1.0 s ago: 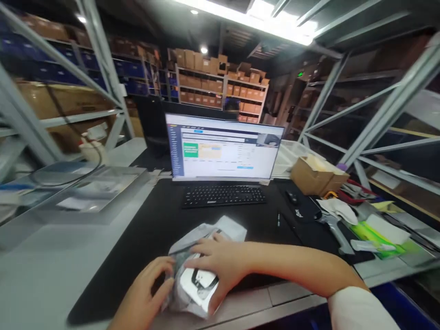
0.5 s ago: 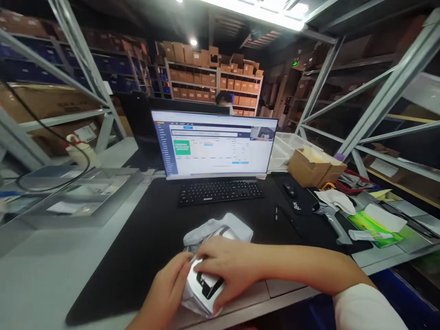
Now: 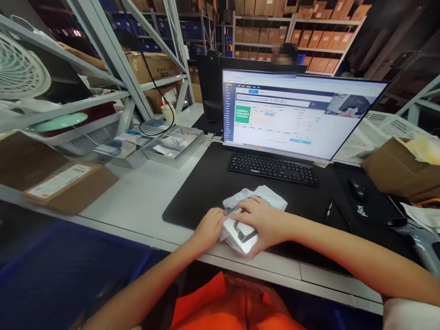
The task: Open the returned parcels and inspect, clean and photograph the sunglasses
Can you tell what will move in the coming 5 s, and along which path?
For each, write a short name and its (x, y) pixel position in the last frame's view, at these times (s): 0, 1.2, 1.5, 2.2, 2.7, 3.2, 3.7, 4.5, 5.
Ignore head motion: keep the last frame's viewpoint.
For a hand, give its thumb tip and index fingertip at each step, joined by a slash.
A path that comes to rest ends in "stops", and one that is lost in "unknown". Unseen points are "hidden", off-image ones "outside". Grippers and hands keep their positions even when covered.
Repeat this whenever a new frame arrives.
grey plastic mailer bag: (251, 204) (264, 194) (261, 197) (275, 216) (200, 184) (201, 185) (198, 186) stops
silver box sleeve with glasses print: (242, 233) (289, 205) (291, 205) (318, 236) (325, 229) (294, 203) (282, 186) (267, 214) (268, 217)
left hand: (225, 218)/(227, 224) (247, 188)/(236, 201) (243, 193)/(233, 205) (259, 219)/(264, 204) (178, 190)/(178, 186) (211, 182)/(212, 173) (268, 198)/(262, 164) (261, 232)/(283, 193) (241, 227)/(260, 194)
right hand: (249, 258)/(228, 220) (287, 229)/(300, 196) (298, 230)/(311, 201) (350, 260)/(357, 228) (356, 248)/(361, 231) (322, 215)/(322, 198) (307, 205)/(298, 198) (294, 221)/(296, 230) (299, 230)/(304, 240)

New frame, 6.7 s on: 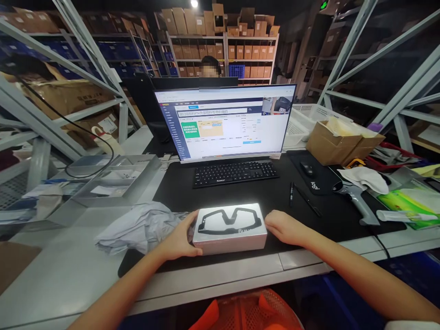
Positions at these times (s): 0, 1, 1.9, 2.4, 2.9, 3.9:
silver box sleeve with glasses print: (230, 228) (230, 227) (225, 229) (224, 224) (224, 220) (223, 230)
silver inner box tray: hidden hidden (258, 221) (259, 218) (257, 206) (260, 230)
left hand: (202, 252)/(202, 210) (203, 243)/(201, 229) (199, 256)/(195, 215) (199, 249)/(193, 211) (199, 225)/(193, 199) (196, 252)/(190, 214)
right hand: (264, 225)/(273, 233) (255, 213)/(261, 232) (255, 220)/(264, 231) (262, 212)/(266, 218) (254, 222)/(243, 190) (260, 251)/(243, 204)

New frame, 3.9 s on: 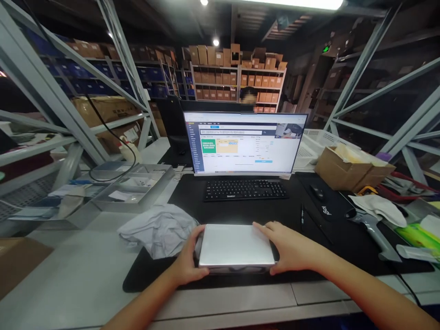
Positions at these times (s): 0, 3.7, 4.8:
silver box sleeve with glasses print: (236, 247) (153, 218) (160, 214)
silver inner box tray: (274, 251) (259, 229) (257, 221)
black glasses case: hidden (257, 228) (239, 271)
left hand: (207, 269)/(203, 227) (122, 235)/(151, 201) (238, 257)/(229, 216)
right hand: (274, 275)/(256, 221) (280, 242)/(284, 204) (272, 240)/(272, 209)

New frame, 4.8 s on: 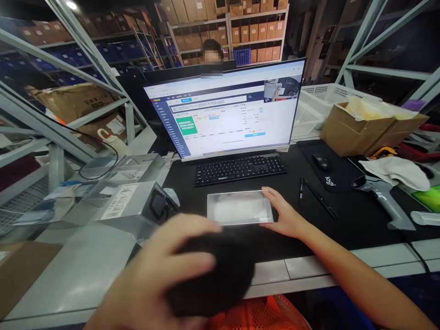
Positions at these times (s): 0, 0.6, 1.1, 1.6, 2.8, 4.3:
silver inner box tray: (239, 208) (242, 189) stops
black glasses case: (210, 270) (252, 246) (252, 250) (255, 252) (249, 236) (261, 237)
white tissue sheet: (239, 211) (239, 211) (244, 204) (317, 177) (288, 212) (320, 248)
left hand: (193, 266)/(181, 217) (255, 273)/(261, 237) (257, 277)/(262, 242) (257, 274)/(261, 242) (254, 274)/(262, 235) (269, 218)/(275, 220)
right hand: (263, 222)/(261, 190) (244, 214)/(234, 211) (233, 208)/(231, 208) (329, 164)/(334, 161) (267, 182)/(273, 194) (267, 237)/(274, 247)

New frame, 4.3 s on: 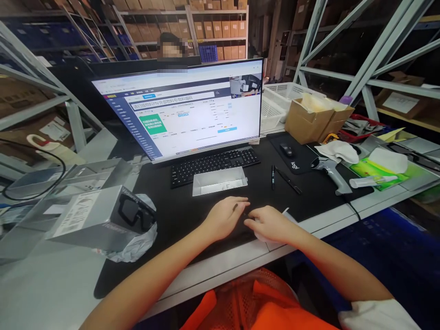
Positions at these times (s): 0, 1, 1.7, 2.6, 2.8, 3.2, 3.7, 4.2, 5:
black glasses case: (241, 222) (218, 235) (223, 234) (224, 232) (225, 235) (213, 173) (220, 176) stops
white tissue sheet: (287, 218) (262, 229) (270, 204) (306, 199) (307, 206) (307, 198) (270, 191) (251, 196) (245, 212)
grey drawstring pouch: hidden (219, 229) (220, 225) (286, 173) (283, 186) (289, 175) (249, 166) (184, 209) (165, 228)
left hand: (245, 202)/(251, 204) (202, 226)/(205, 233) (213, 234)/(216, 215) (217, 255)/(215, 234) (214, 249)/(204, 251) (210, 187)/(199, 186) (220, 186)/(215, 159) (209, 195)/(212, 197) (198, 207)/(183, 212)
right hand: (246, 220)/(253, 228) (234, 225)/(238, 236) (236, 217)/(240, 223) (314, 171)/(315, 170) (304, 187)/(304, 185) (313, 175)/(313, 175) (273, 159)/(270, 161) (234, 194)/(231, 184) (221, 211)/(245, 209)

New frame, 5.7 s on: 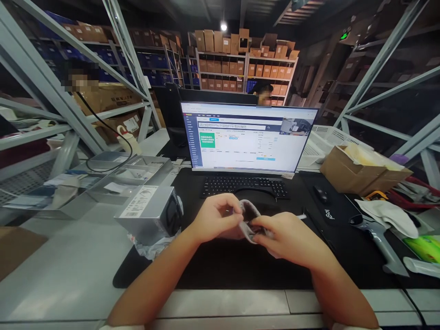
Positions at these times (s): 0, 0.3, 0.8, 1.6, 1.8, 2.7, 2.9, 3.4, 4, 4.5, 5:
white tissue sheet: (300, 218) (287, 236) (329, 206) (315, 205) (304, 205) (247, 184) stops
grey drawstring pouch: (246, 224) (252, 218) (264, 194) (270, 193) stops
pink sports sunglasses: hidden hidden (311, 187) (314, 172) (310, 161) (335, 149) (328, 150) (325, 152) (274, 199) (260, 193) (256, 198)
left hand: (244, 215)/(238, 216) (245, 221)/(248, 196) (239, 190)/(235, 197) (275, 197)/(267, 202) (280, 185)/(282, 183) (241, 190)/(238, 193) (245, 197)/(240, 202) (258, 199)/(250, 203) (248, 190)/(248, 196) (246, 197)/(247, 209) (231, 184)/(235, 193)
right hand: (255, 236)/(250, 229) (270, 217)/(267, 220) (328, 183)/(323, 183) (362, 173)/(341, 174) (351, 170)/(330, 172) (376, 169)/(352, 171) (367, 167)/(344, 169) (365, 168)/(346, 171) (306, 194)/(300, 193) (278, 186)/(275, 182) (284, 175)/(280, 189)

